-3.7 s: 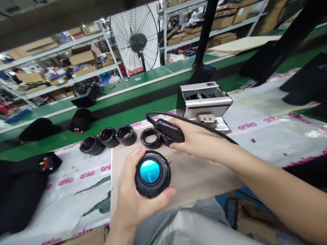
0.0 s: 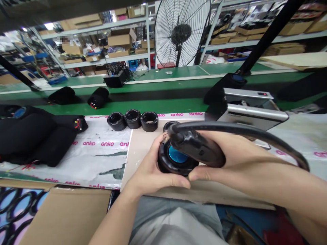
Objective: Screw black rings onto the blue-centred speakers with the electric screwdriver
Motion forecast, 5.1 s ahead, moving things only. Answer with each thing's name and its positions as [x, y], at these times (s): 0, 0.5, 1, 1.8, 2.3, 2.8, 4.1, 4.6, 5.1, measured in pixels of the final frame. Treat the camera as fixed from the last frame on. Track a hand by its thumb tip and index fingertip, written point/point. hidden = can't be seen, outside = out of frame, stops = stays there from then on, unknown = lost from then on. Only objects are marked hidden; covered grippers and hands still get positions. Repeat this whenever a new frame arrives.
black electric screwdriver: [198, 146] [194, 158] [197, 147] hidden hidden outside hidden hidden hidden
black speaker with blue centre: [177, 156] [175, 159] [178, 158] [181, 157] [197, 166] [226, 153] [225, 147] [224, 147] [222, 147]
black plastic ring: [177, 156] [175, 159] [178, 158] [181, 157] [196, 171] [226, 153] [225, 147] [224, 147] [222, 147]
left hand: [197, 192]/[176, 132] [196, 199]/[173, 131] [196, 202]/[177, 132] [204, 184]/[177, 134] [224, 212]/[187, 147] [248, 179]/[221, 134] [249, 166]/[223, 128] [242, 165]/[223, 127] [241, 166]/[222, 128]
right hand: [186, 163]/[181, 137] [180, 169]/[182, 141] [176, 166]/[173, 133] unknown

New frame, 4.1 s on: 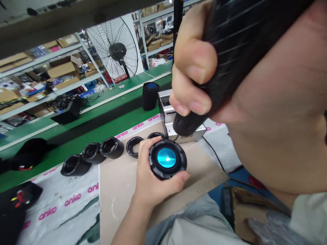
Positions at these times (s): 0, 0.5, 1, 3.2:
left hand: [188, 170]/[161, 139] [185, 169]/[161, 139] [185, 170]/[161, 139] [193, 188]/[158, 138]

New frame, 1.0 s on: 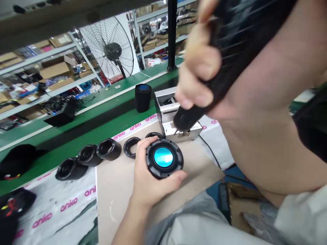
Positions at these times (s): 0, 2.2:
left hand: [183, 170]/[158, 139] [191, 187]/[155, 138]

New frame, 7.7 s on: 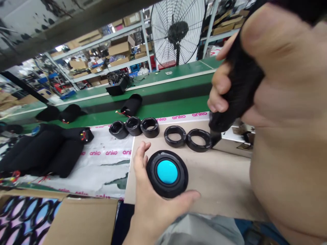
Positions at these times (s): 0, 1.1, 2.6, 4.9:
black electric screwdriver: [245, 71] [167, 129] [189, 150] hidden
black speaker with blue centre: [167, 174] [159, 165] [157, 165] [194, 163]
black plastic ring: [175, 135] [170, 135] [158, 162] [194, 165]
left hand: [192, 184]/[144, 144] [175, 183]/[156, 146] [181, 208]/[146, 137] [207, 178]/[189, 140]

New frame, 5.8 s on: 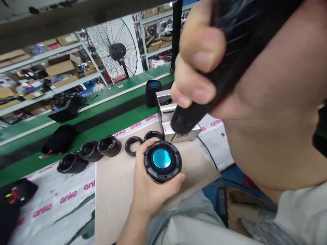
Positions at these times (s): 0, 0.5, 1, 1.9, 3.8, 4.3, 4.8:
black speaker with blue centre: [162, 161] [163, 160] [162, 160] [161, 156] [155, 165] [157, 166] [158, 158]
black plastic ring: [162, 161] [163, 160] [162, 160] [161, 156] [155, 165] [157, 166] [158, 158]
left hand: [182, 171]/[155, 141] [183, 170]/[155, 142] [183, 170]/[155, 142] [183, 167]/[153, 138] [184, 168]/[160, 145] [184, 167]/[163, 151] [184, 170]/[156, 143]

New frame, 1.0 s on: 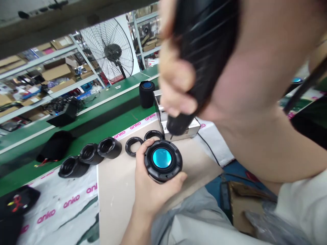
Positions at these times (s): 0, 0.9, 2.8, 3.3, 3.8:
black speaker with blue centre: [162, 160] [162, 155] [156, 165] [158, 166] [159, 158]
black plastic ring: [162, 160] [162, 155] [156, 165] [158, 166] [159, 158]
left hand: [184, 169]/[154, 141] [184, 166]/[153, 138] [185, 167]/[160, 144] [185, 165]/[164, 150] [185, 168]/[156, 143]

